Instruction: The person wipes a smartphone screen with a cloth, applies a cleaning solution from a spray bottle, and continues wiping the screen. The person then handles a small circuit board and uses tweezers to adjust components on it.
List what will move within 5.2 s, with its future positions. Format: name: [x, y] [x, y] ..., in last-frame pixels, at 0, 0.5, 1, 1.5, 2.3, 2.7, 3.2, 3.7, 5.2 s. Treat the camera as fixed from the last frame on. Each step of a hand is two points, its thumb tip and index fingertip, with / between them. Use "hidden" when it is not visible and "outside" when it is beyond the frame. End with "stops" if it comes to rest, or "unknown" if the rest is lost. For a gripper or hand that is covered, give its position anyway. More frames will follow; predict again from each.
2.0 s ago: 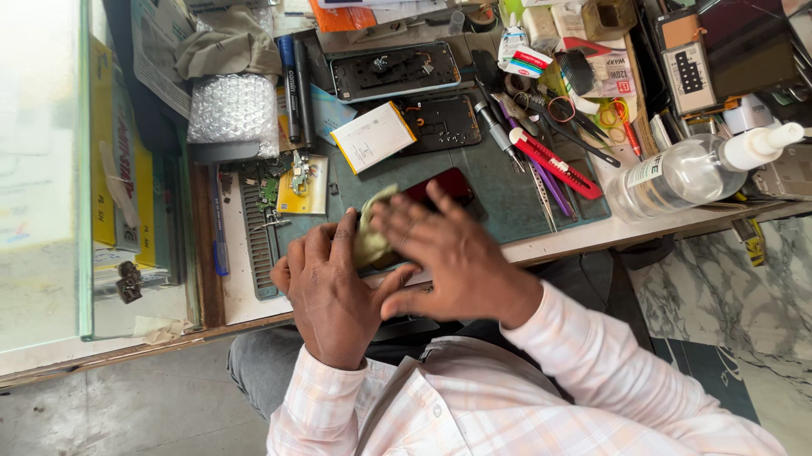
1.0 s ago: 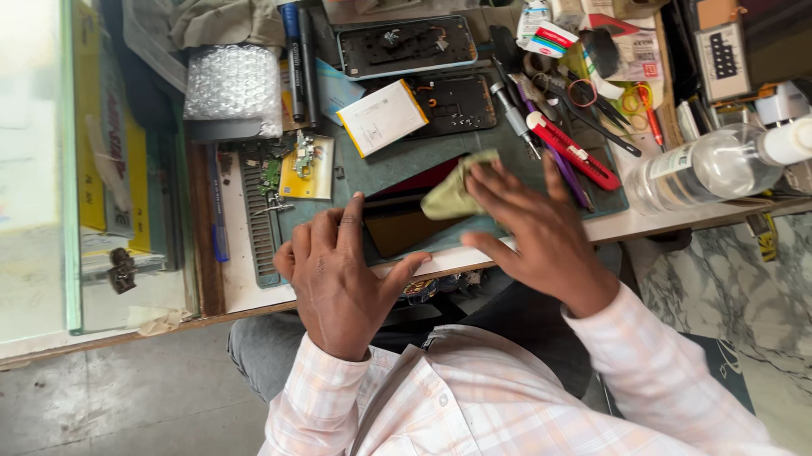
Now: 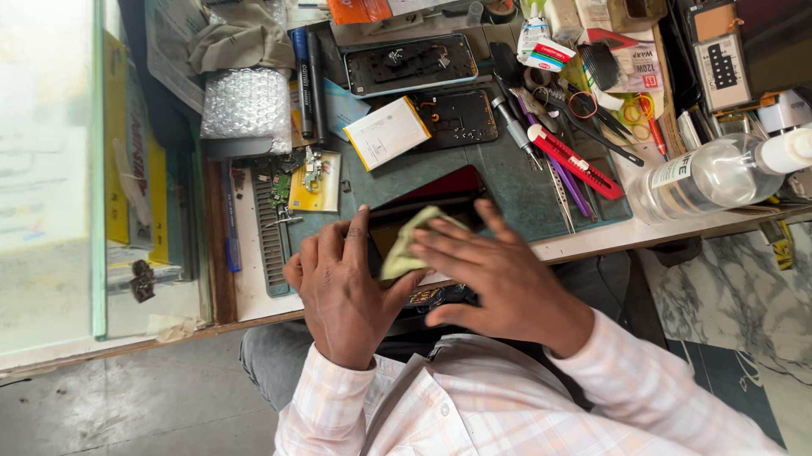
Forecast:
green cleaning cloth: [411, 243] [475, 221] [568, 94] [589, 107] stops
smartphone with exposed back: [425, 213] [423, 216] [428, 216] [424, 218] [462, 334] [456, 343] [448, 332] [446, 328] [412, 230]
left hand: [425, 274]/[361, 208] [429, 270]/[359, 211] [430, 273]/[361, 210] [432, 278]/[336, 197] [492, 399]/[426, 268] [471, 385]/[446, 292] [472, 378]/[440, 288] [470, 368]/[437, 279] [437, 266]/[434, 195]
right hand: [431, 326]/[417, 248] [505, 230]/[488, 209] [566, 134]/[587, 85] [468, 246]/[427, 160] [500, 379]/[481, 260] [473, 384]/[457, 279] [456, 377]/[448, 285] [462, 356]/[456, 291] [552, 226]/[565, 213]

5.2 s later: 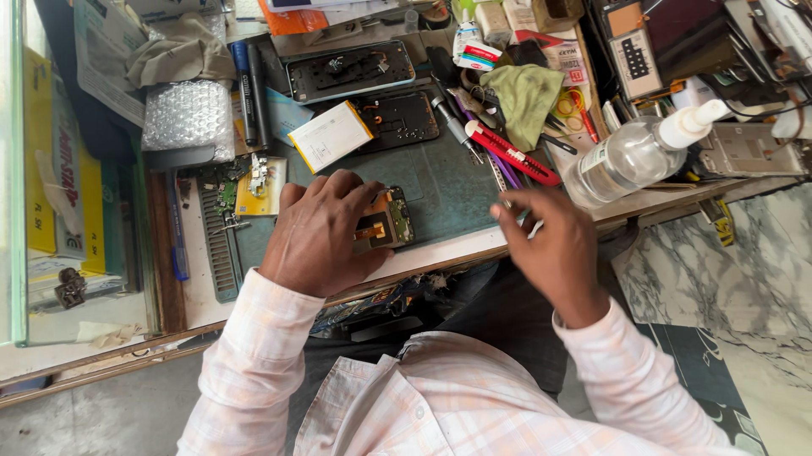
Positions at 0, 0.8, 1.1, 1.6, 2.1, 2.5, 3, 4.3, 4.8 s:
smartphone with exposed back: [358, 223] [342, 218] [343, 218] [346, 222] [347, 225] stops
metal tweezers: [500, 181] [496, 194] [466, 155] [418, 129] [421, 131] [414, 134] [408, 135] [426, 144] [417, 141]
left hand: [386, 257]/[377, 187] [386, 251]/[371, 184] [392, 245]/[366, 173] [403, 245]/[369, 184] [410, 251]/[378, 196] stops
right hand: [496, 211]/[507, 198] [518, 207]/[500, 173] [468, 191]/[461, 162] [413, 164]/[419, 130] [405, 158]/[418, 146] [401, 159]/[413, 151] [397, 160]/[410, 158] [405, 165]/[416, 152] [396, 164]/[410, 160]

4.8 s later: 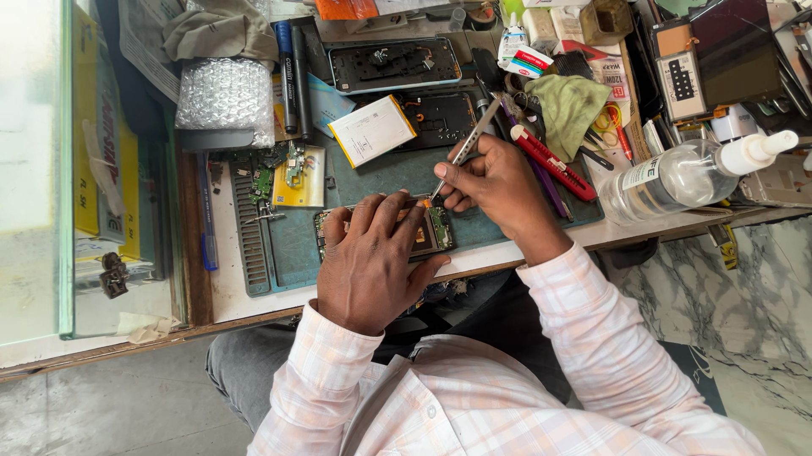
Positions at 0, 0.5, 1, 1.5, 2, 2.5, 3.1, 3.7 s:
left hand: [446, 261]/[418, 205] [446, 263]/[418, 207] [445, 266]/[434, 220] stops

